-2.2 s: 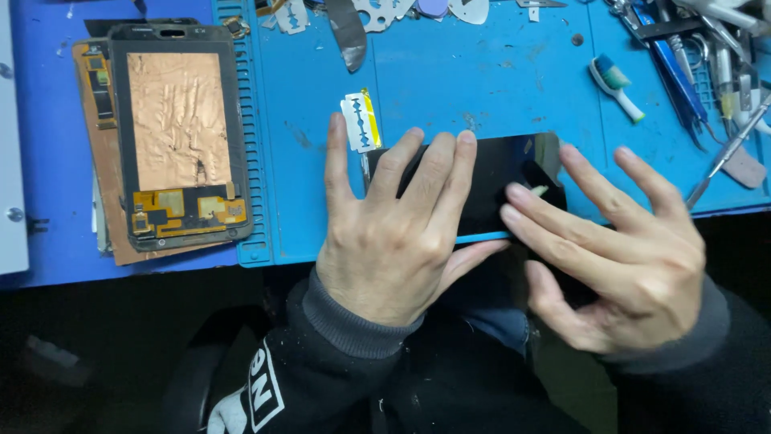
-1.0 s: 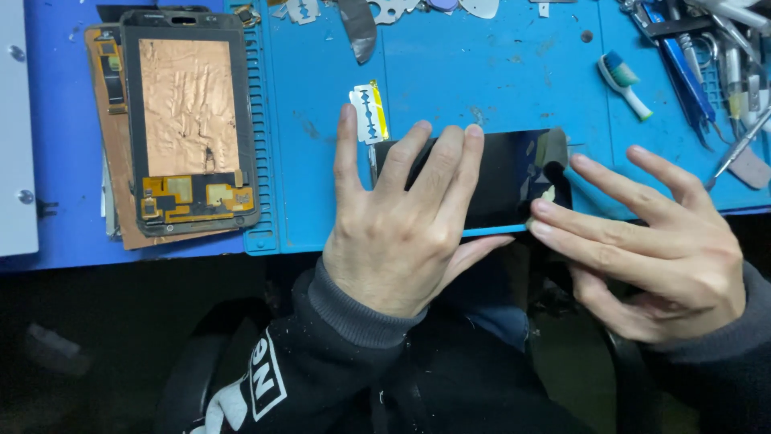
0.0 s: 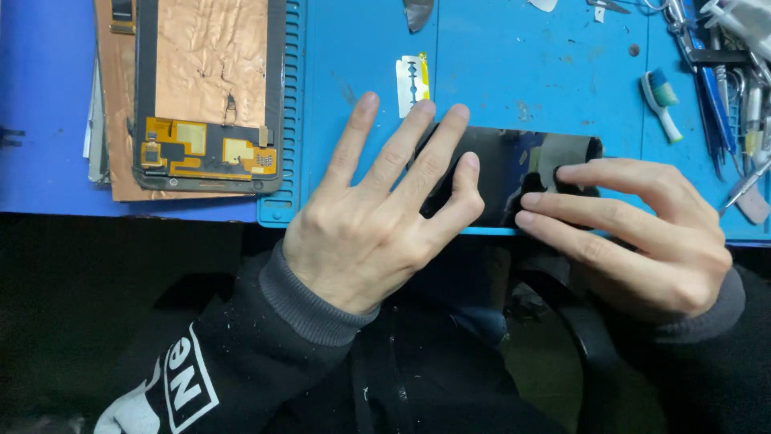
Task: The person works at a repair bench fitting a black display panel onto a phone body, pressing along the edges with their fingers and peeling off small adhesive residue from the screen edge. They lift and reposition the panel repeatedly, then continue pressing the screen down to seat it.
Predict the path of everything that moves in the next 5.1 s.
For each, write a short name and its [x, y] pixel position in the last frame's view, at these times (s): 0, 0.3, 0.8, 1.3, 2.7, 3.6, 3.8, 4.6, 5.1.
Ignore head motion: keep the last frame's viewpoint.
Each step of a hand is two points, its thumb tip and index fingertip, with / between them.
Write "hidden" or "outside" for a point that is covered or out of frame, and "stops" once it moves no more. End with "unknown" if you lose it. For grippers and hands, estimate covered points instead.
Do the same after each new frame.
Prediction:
pale lump of adhesive residue: [563, 205] [551, 204] [535, 191] [536, 196] [548, 214] [513, 231] [517, 223] [534, 191] [527, 213]
left hand: [443, 183]/[460, 170] [440, 179]/[460, 172] [447, 182]/[458, 174] [448, 178]/[456, 173] [445, 180]/[462, 173] [450, 186]/[461, 175] [448, 185]/[459, 174] [455, 192]/[470, 168] [454, 191]/[463, 174]
right hand: [549, 242]/[524, 221] [574, 267]/[541, 233] [538, 259]/[505, 222] [535, 267]/[508, 223] [601, 254]/[572, 217] [543, 241]/[525, 228] [496, 296]/[511, 216] [520, 266]/[501, 205] [519, 264]/[506, 203]

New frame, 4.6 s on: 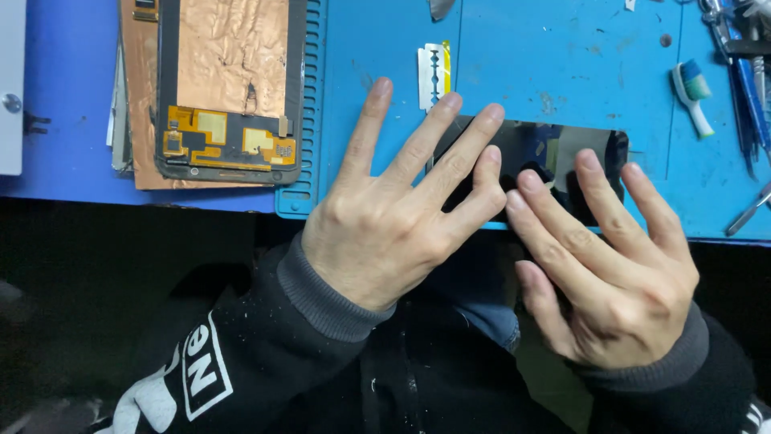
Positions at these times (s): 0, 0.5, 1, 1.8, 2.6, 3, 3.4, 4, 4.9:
black phone display panel: [530, 172] [526, 176] [528, 182] [529, 182] [536, 183] [547, 182] [544, 180] [544, 179] [543, 186]
pale lump of adhesive residue: [548, 186] [540, 208] [532, 228] [559, 205] hidden hidden [528, 230] [533, 184] hidden
left hand: [470, 184]/[486, 160] [469, 183]/[479, 166] [433, 173]/[460, 128] [411, 165]/[450, 83] [430, 177]/[465, 122] [430, 183]/[457, 149] [437, 179]/[470, 147] [444, 177]/[465, 137] [440, 187]/[485, 143]
right hand: [532, 261]/[514, 199] [531, 259]/[520, 197] [571, 280]/[538, 233] [549, 257]/[522, 219] [582, 245]/[552, 219] [592, 239]/[556, 213] [581, 260]/[537, 222] [519, 242]/[491, 193] [567, 252]/[528, 223]

